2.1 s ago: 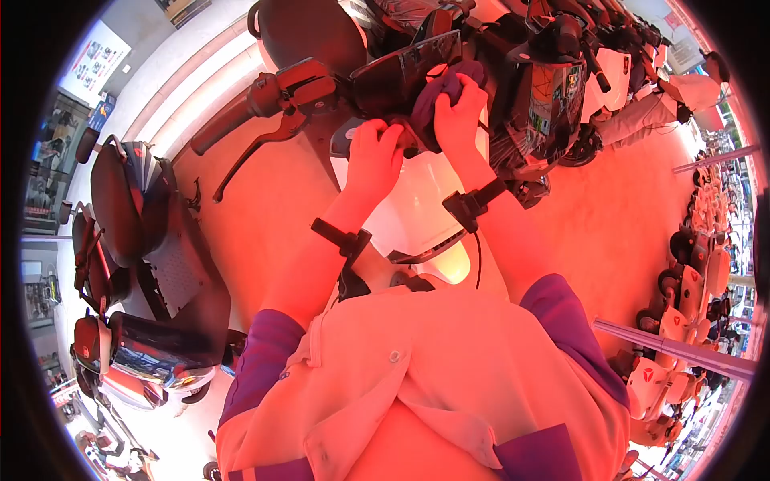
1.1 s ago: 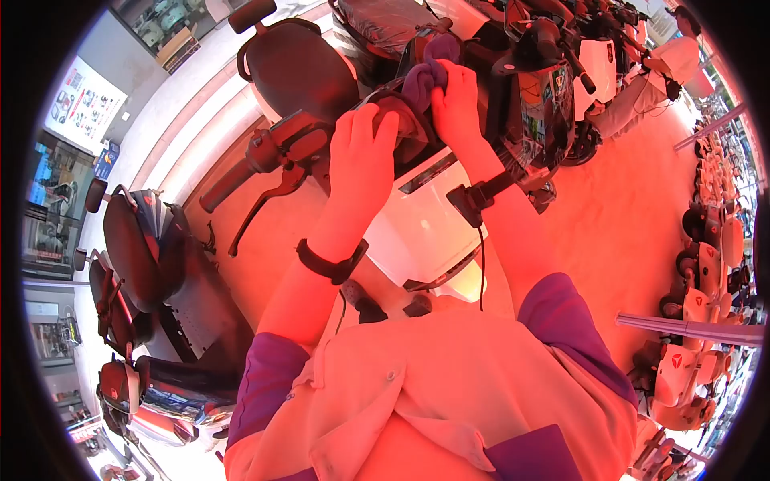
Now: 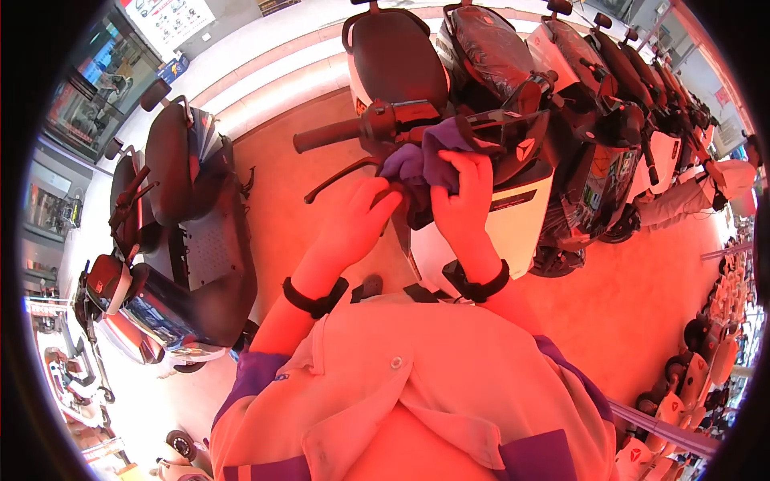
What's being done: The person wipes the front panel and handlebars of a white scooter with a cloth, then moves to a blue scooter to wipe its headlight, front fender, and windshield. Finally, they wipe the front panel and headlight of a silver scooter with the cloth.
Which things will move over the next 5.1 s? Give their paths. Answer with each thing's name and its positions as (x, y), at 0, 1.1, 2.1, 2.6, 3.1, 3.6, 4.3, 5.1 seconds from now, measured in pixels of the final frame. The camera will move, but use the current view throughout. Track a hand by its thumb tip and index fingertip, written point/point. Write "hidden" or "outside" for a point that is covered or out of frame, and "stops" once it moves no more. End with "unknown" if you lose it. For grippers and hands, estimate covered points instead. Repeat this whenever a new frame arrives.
purple-blue cleaning cloth: (423, 164) (285, 112) (319, 130) (232, 198) (132, 306) (153, 321) (113, 291) (91, 298)
left hand: (382, 212)/(394, 198) (255, 125)/(261, 112) (297, 159)/(302, 148) (221, 242)/(215, 234) (136, 337)/(129, 336) (174, 332)/(164, 325) (116, 306)/(106, 298) (104, 312)/(96, 304)
right hand: (443, 180)/(443, 151) (322, 133)/(303, 113) (338, 167)/(323, 144) (240, 200)/(242, 179) (136, 296)/(135, 279) (167, 326)/(155, 324) (124, 294)/(113, 285) (102, 316)/(90, 310)

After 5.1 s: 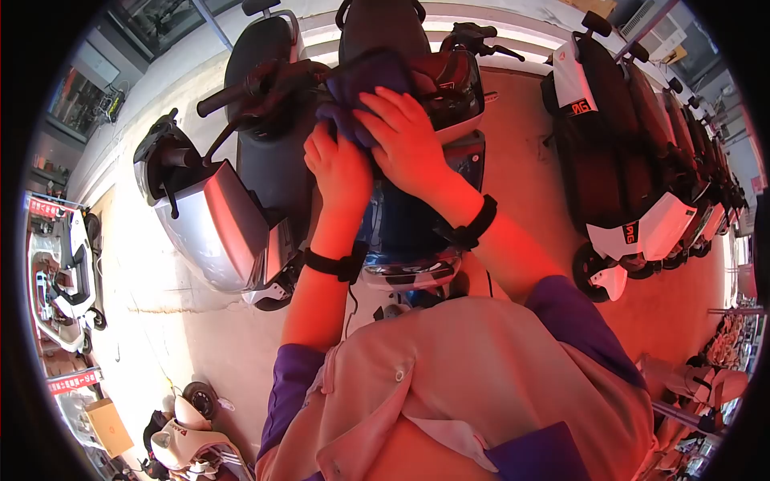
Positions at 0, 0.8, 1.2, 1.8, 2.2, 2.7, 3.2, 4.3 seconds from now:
purple-blue cleaning cloth: (361, 94) (410, 72) (465, 107) (388, 108) (306, 154) (416, 81) (491, 104) (455, 166)
left hand: (356, 144)/(345, 116) (402, 133)/(386, 99) (460, 147)/(466, 118) (379, 163)/(371, 134) (300, 194)/(296, 173) (389, 131)/(393, 100) (478, 123)/(489, 105) (455, 192)/(451, 159)
right hand: (380, 145)/(359, 113) (419, 126)/(413, 77) (469, 147)/(482, 115) (393, 154)/(372, 120) (324, 184)/(309, 155) (410, 133)/(416, 97) (487, 118)/(490, 92) (468, 136)/(467, 132)

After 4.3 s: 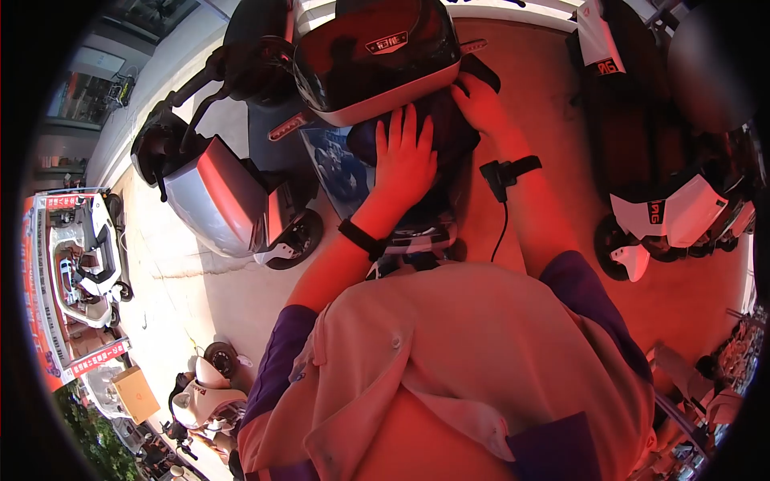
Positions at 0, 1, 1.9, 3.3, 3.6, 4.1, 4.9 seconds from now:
purple-blue cleaning cloth: (433, 125) (352, 140) (437, 188) (442, 180) (470, 206) (346, 168) (387, 192)
left hand: (432, 155)/(425, 118) (332, 136)/(335, 109) (422, 206)/(441, 183) (426, 190)/(441, 172) (437, 212)/(451, 199) (310, 184)/(313, 179) (348, 193)/(363, 191)
right hand: (449, 90)/(451, 85) (375, 173)/(376, 150) (461, 189)/(476, 181) (462, 174)/(478, 159) (489, 201)/(489, 193) (350, 146)/(369, 121) (427, 177)/(461, 178)

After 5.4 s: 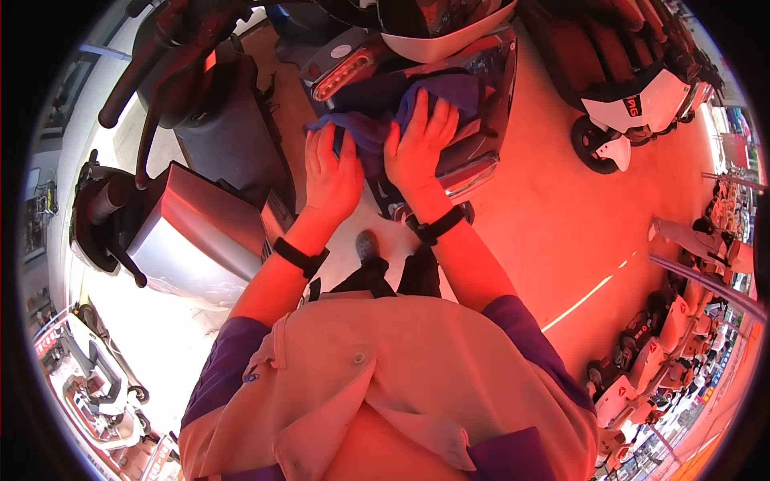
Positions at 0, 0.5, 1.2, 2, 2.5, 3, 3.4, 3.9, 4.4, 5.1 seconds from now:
purple-blue cleaning cloth: (391, 118) (367, 156) (372, 179) (488, 167) (461, 181) (396, 178) (404, 179) (443, 215) (463, 199) (460, 196)
left hand: (350, 161)/(347, 128) (359, 196)/(345, 165) (369, 203)/(357, 177) (473, 187)/(478, 165) (440, 209)/(443, 189) (358, 202)/(353, 185) (379, 209)/(357, 189) (423, 224)/(435, 217) (447, 217)/(456, 208) (449, 215)/(462, 209)
right hand: (391, 124)/(425, 92) (365, 183)/(352, 170) (380, 205)/(373, 197) (492, 172)/(500, 156) (470, 178)/(486, 155) (394, 207)/(383, 184) (400, 220)/(395, 206) (446, 217)/(464, 207) (472, 190)/(497, 180) (492, 183)/(504, 161)

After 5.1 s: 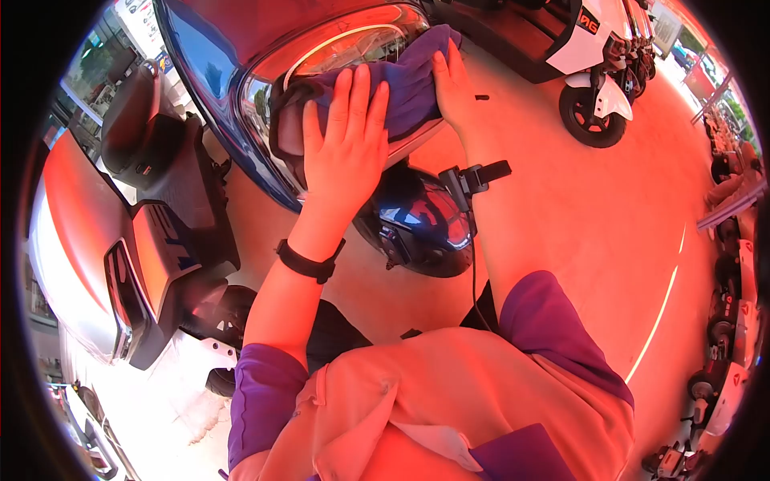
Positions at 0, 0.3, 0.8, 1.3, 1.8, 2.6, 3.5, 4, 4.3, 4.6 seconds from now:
purple-blue cleaning cloth: (387, 96) (400, 147) (297, 182) (273, 214) (247, 187) (423, 216) (431, 216) (444, 223) (435, 209) (416, 197)
left hand: (377, 131)/(382, 86) (374, 184)/(390, 149) (291, 207)/(263, 165) (285, 222)/(267, 197) (271, 191)/(249, 176) (396, 254)/(394, 229) (421, 255)/(417, 226) (417, 277)/(422, 257) (425, 259)/(419, 233) (416, 243)/(408, 218)
right hand: (433, 53)/(445, 40) (427, 128)/(415, 120) (317, 189)/(312, 163) (290, 233)/(264, 214) (247, 203)/(231, 189) (418, 230)/(433, 195) (426, 196)/(440, 173) (430, 235)/(444, 200) (424, 198)/(439, 173) (399, 181)/(411, 164)

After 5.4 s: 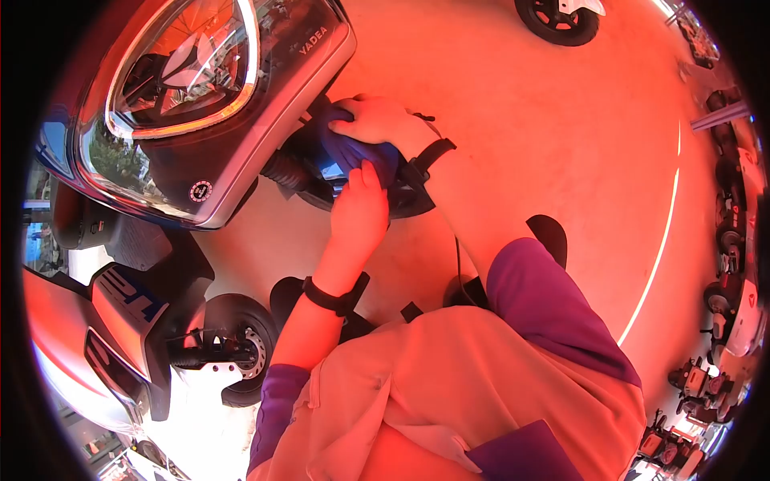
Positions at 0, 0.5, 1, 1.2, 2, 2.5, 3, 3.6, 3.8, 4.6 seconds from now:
purple-blue cleaning cloth: (361, 147) (401, 163) (381, 199) (384, 213) (393, 219) (384, 187) (344, 153) (388, 142) (369, 145) (390, 139)
left hand: (383, 193)/(367, 164) (403, 239)/(398, 213) (392, 247)/(388, 231) (384, 254)/(381, 240) (394, 269)/(400, 252) (394, 266)/(398, 243) (366, 233)/(363, 210) (393, 221)/(390, 194) (370, 174)/(360, 147) (374, 158)/(369, 133)
right hand: (333, 128)/(338, 107) (386, 175)/(389, 142) (376, 216)/(369, 211) (383, 226)/(381, 222) (391, 217)/(383, 213) (397, 200)/(373, 197) (331, 177)/(315, 165) (360, 153)/(356, 123) (350, 104)/(361, 107) (385, 128)/(377, 114)

